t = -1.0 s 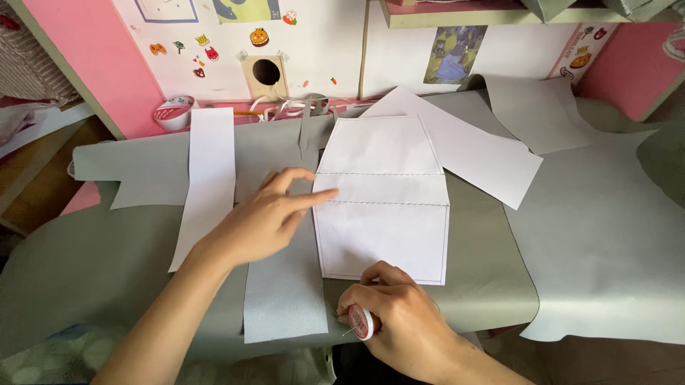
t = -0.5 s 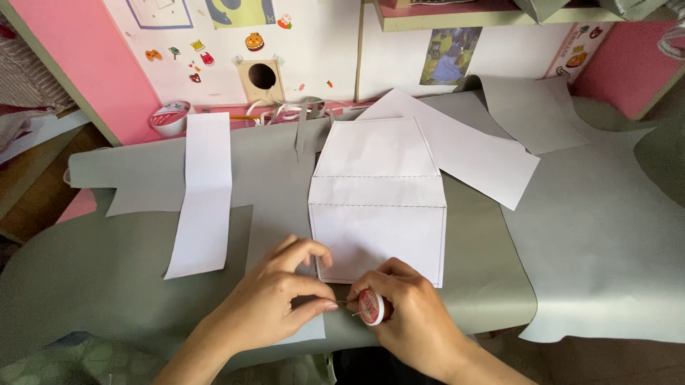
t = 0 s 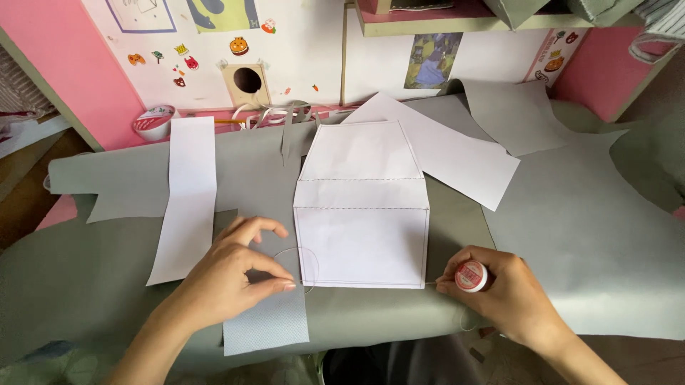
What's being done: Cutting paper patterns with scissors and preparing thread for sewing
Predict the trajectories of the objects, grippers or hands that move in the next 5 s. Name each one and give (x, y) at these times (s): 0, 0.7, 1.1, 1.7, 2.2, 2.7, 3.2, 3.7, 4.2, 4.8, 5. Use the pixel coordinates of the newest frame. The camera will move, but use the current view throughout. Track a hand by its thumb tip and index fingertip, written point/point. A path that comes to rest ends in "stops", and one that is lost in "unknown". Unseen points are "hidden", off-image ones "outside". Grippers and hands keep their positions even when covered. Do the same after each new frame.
orange thread spool: (471, 277) (478, 248) (444, 172) (442, 187) (445, 197) (408, 196) (333, 179) (339, 198) stops
orange-handled scissors: hidden hidden hidden hidden hidden hidden hidden hidden (313, 143) (326, 92) (345, 109)
envelope-shaped paper pattern with dashed lines: (362, 206) (362, 206) (362, 206) (362, 206) (362, 206) (362, 206) (362, 206) (355, 203) (365, 224) stops
length of thin orange thread: (300, 282) (438, 285) (435, 289) (289, 199) (238, 197) (192, 190) (241, 195) (290, 200) (287, 204) (305, 208) (312, 212)
left hand: (291, 287)/(294, 289) (430, 288)/(430, 292) (426, 294)/(423, 305) (279, 199)/(282, 199) (232, 201)/(237, 203) (192, 196)/(197, 195) (322, 192)/(332, 171) (308, 191)/(302, 197) (301, 193)/(299, 199) (318, 205)/(316, 214) (318, 204)/(325, 222)
right hand: (436, 286)/(447, 286) (442, 260)/(455, 257) (430, 178)/(443, 174) (431, 188)/(427, 170) (429, 197)/(426, 179) (400, 205)/(403, 174) (325, 195)/(327, 163) (305, 133)/(314, 108) (314, 150)/(323, 147) (324, 110)/(324, 99) (338, 132)/(344, 119)

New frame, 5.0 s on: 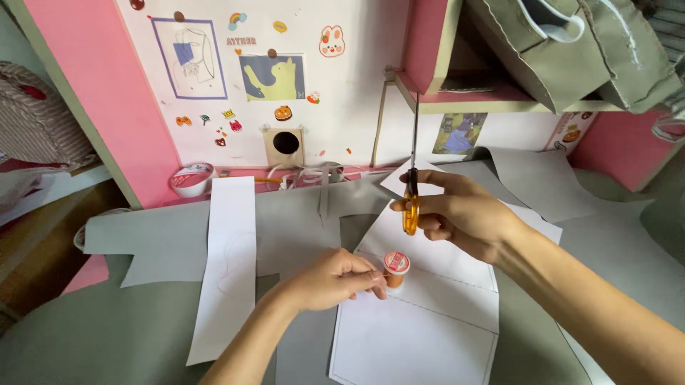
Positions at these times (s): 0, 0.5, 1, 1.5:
orange-handled scissors: (412, 184) (471, 328) (449, 317) (485, 278)
length of thin orange thread: (380, 289) (377, 288) (381, 287) (245, 263)
left hand: (380, 278)/(385, 297) (376, 285)/(380, 305) (376, 288)/(379, 308) (338, 368)/(346, 321)
right hand: (405, 206)/(409, 193) (471, 340)/(473, 358) (438, 330)/(448, 347) (502, 312)/(496, 276)

